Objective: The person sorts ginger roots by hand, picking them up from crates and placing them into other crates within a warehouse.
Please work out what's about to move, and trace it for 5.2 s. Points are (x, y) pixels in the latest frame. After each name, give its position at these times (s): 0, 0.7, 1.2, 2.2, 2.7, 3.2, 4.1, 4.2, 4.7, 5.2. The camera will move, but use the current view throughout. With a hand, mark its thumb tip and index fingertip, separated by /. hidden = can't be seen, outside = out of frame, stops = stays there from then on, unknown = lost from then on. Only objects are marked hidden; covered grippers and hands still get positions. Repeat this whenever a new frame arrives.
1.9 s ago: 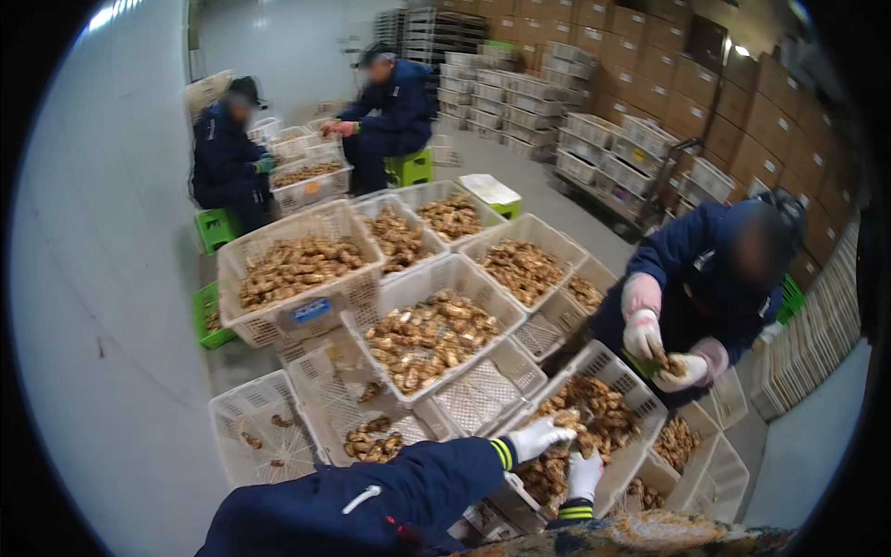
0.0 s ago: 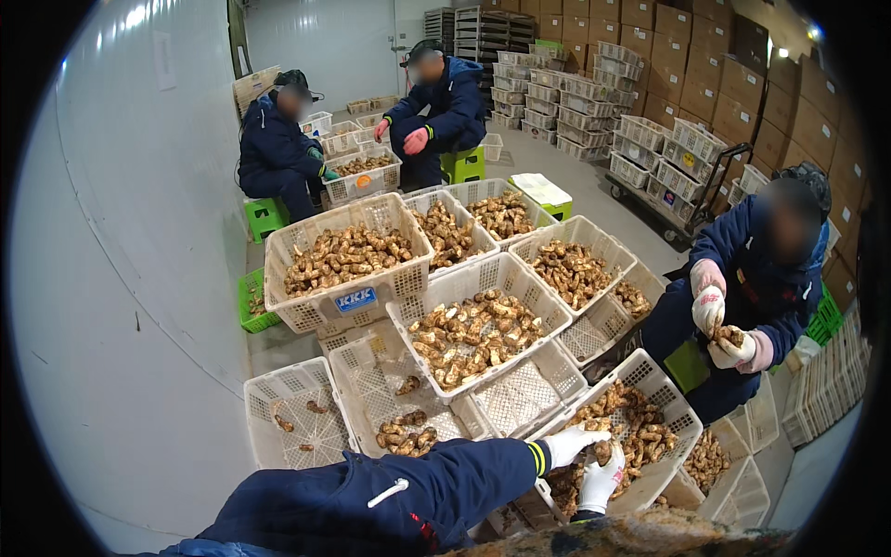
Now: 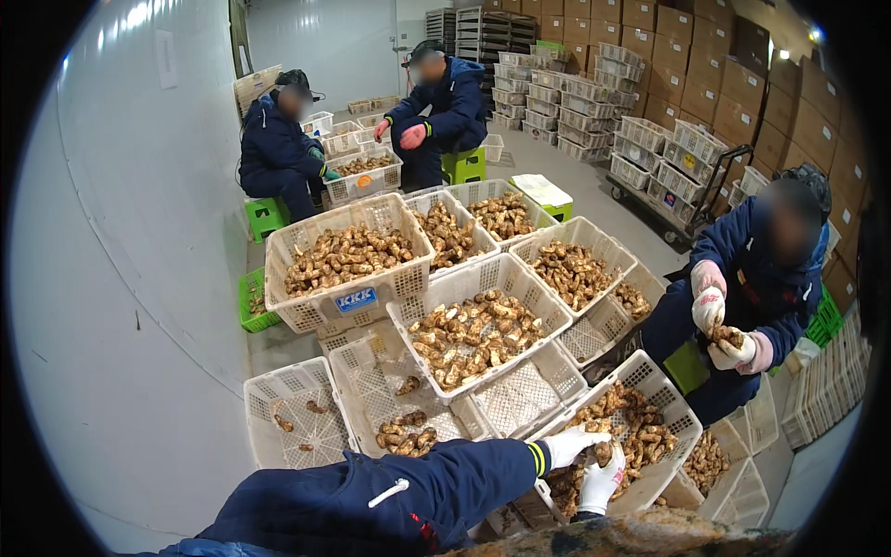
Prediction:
brown ginger root: (601, 453) (620, 450) (618, 452) (605, 449) (603, 448) (607, 457) (659, 548) outside outside hidden
left hand: (605, 440)/(610, 439) (609, 433)/(616, 434) (607, 431)/(614, 427) (614, 431)/(622, 432) (614, 426)/(614, 430) (600, 438)/(611, 434) (589, 432)/(594, 433) (589, 437)/(595, 439) (580, 452)/(586, 453) (585, 439)/(596, 443)
right hand: (591, 457)/(612, 445) (626, 462)/(633, 456) (615, 464)/(622, 462) (611, 454)/(617, 461) (599, 453)/(615, 450) (595, 459)/(608, 454) outside/(645, 551) outside outside (628, 497)/(644, 491)

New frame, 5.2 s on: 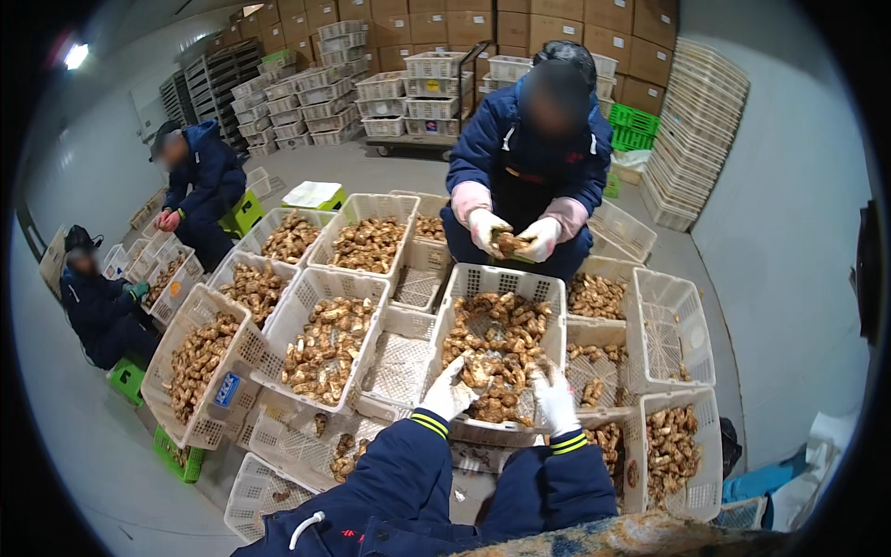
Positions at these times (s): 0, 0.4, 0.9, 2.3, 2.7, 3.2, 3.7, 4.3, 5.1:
knobby ginger root: (540, 366) (482, 379) (487, 378) (486, 375) (490, 374) (494, 375) (503, 375) (543, 366) (560, 385)
left hand: (458, 361)/(471, 358) (454, 360)/(472, 358) (457, 361)/(473, 359) (473, 360)/(483, 354) (480, 356)/(491, 353) (487, 359)/(497, 357) (492, 361)/(504, 368) (472, 363)/(488, 364) (442, 368)/(450, 365)
right hand: (533, 375)/(545, 360) (481, 392)/(495, 367) (489, 389)/(502, 364) (488, 384)/(498, 358) (485, 385)/(498, 357) (486, 384)/(503, 358) (494, 382)/(512, 361) (539, 371)/(540, 367) (570, 382)/(566, 375)

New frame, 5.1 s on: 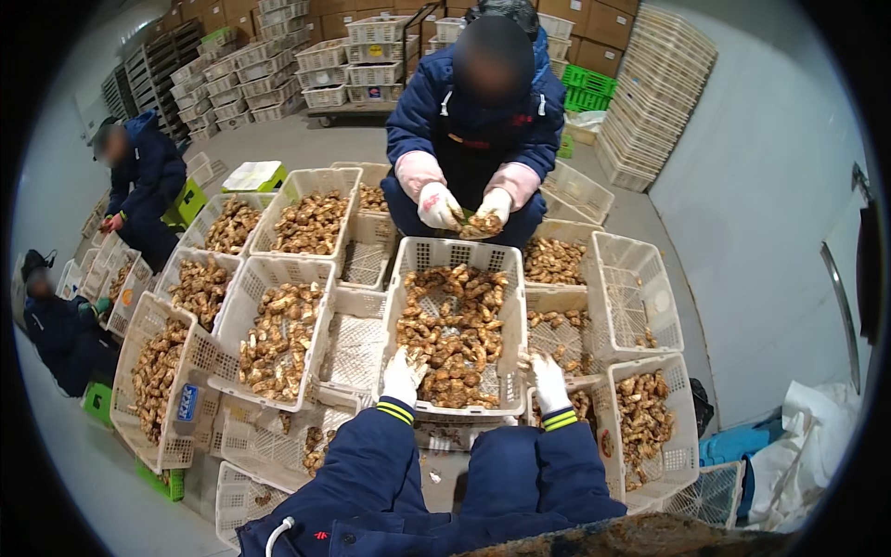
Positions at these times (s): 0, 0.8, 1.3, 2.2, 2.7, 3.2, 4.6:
slender ginger root: hidden (482, 330) (436, 356) (443, 357) (615, 361) hidden hidden
left hand: (403, 351)/(410, 347) (426, 350)/(434, 347) (431, 344)/(437, 347) (432, 342)/(446, 342) (424, 343)/(431, 339) (422, 344)/(433, 341) (440, 349)/(442, 343)
right hand: (539, 358)/(534, 350) (474, 340)/(489, 343) (440, 370)/(447, 347) (456, 352)/(440, 355) (619, 360)/(604, 355) (468, 377)/(479, 368) (486, 362)/(491, 353)

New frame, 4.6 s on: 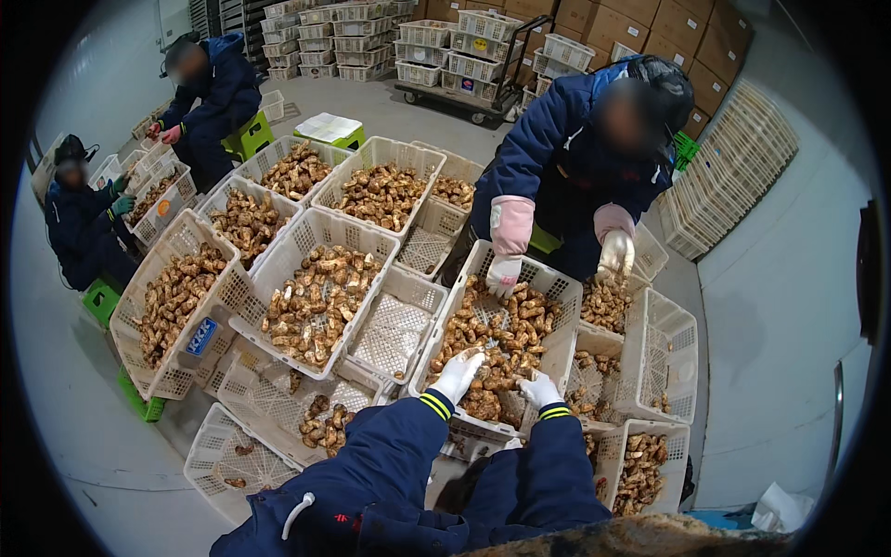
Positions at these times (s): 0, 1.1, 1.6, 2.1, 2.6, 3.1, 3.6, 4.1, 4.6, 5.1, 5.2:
thick ginger root: hidden hidden hidden (494, 368) (495, 368) (492, 360) (498, 371) (501, 365) (503, 363) (508, 365) (516, 362)
left hand: (485, 359)/(486, 352) (492, 391)/(488, 361) (496, 385)/(484, 359) (497, 383)/(484, 356) (495, 381)/(483, 354) (499, 370)/(474, 352) (498, 361)/(497, 358) (489, 356)/(495, 353) (490, 365)/(496, 363) (493, 372)/(501, 369) (496, 364)/(496, 365)
right hand: (519, 382)/(524, 375) (506, 371)/(501, 371) (518, 363)/(520, 362) (485, 391)/(500, 375) (495, 379)/(510, 375) (510, 358)/(504, 353) (494, 383)/(496, 364) (520, 353)/(505, 349) (516, 356)/(504, 351) (518, 360)/(509, 351) (528, 357)/(517, 351)

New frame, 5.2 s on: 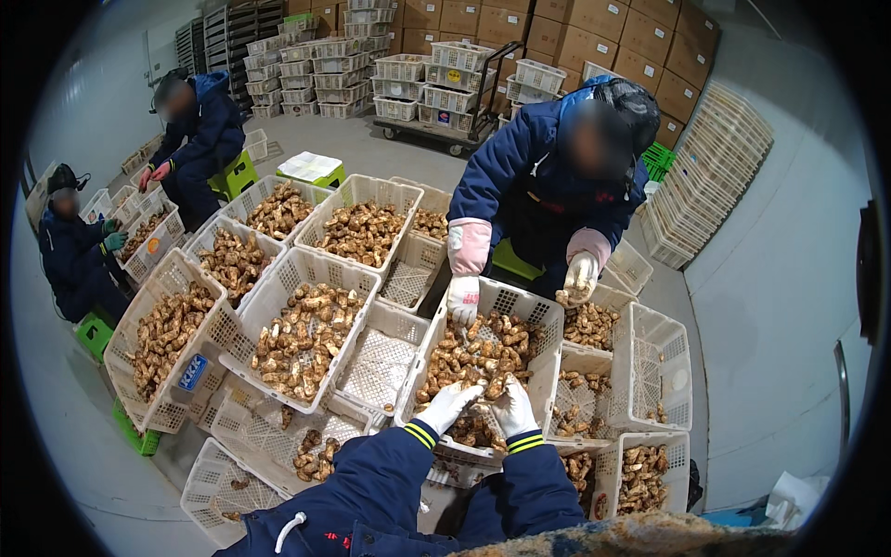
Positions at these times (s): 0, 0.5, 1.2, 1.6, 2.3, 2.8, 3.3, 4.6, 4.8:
left hand: (476, 390)/(477, 391) (463, 380)/(460, 373) (462, 382)/(453, 370) (468, 384)/(455, 365) (471, 386)/(456, 365) (467, 385)/(454, 366) (467, 383)/(454, 363) (453, 385)/(458, 380) (453, 386)/(458, 378)
right hand: (507, 381)/(496, 376) (494, 380)/(492, 373) (484, 386)/(480, 376) (485, 386)/(487, 371) (484, 387)/(485, 369) (484, 389)/(487, 371) (484, 388)/(488, 371) (495, 381)/(491, 370) (495, 383)/(492, 369)

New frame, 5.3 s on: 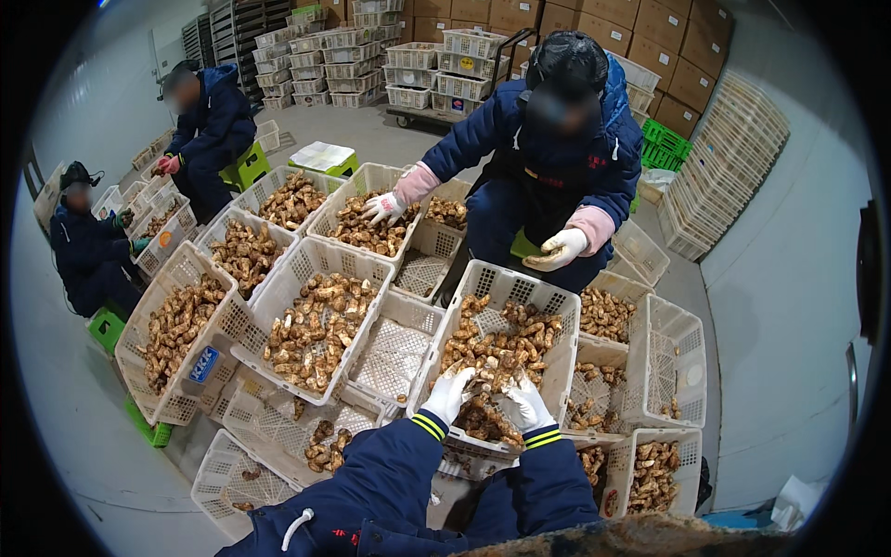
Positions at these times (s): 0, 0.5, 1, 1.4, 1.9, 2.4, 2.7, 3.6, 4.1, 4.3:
thick ginger root: (510, 380) (511, 377) (513, 373) (516, 368) (517, 385) (511, 379) (501, 377) (517, 377) (509, 380) (541, 375)
stubby ginger root: (469, 379) (472, 380) (477, 381) (478, 377) (479, 378) (484, 383) (485, 369) (481, 378) (477, 384) (465, 381)
left hand: (474, 383)/(476, 375) (470, 374)/(472, 371) (472, 379)/(476, 370) (473, 367)/(479, 359) (480, 379)/(484, 368) (486, 386)/(489, 370) (470, 361)/(478, 354) (471, 360)/(487, 359) (468, 363)/(482, 362) (456, 359)/(470, 358)
right hand: (511, 390)/(510, 364) (501, 385)/(528, 352) (507, 383)/(527, 352) (514, 377)/(527, 357) (530, 387)/(527, 374) (513, 384)/(517, 368) (497, 394)/(506, 371) (510, 387)/(533, 364) (499, 387)/(515, 367) (532, 379)/(542, 366)

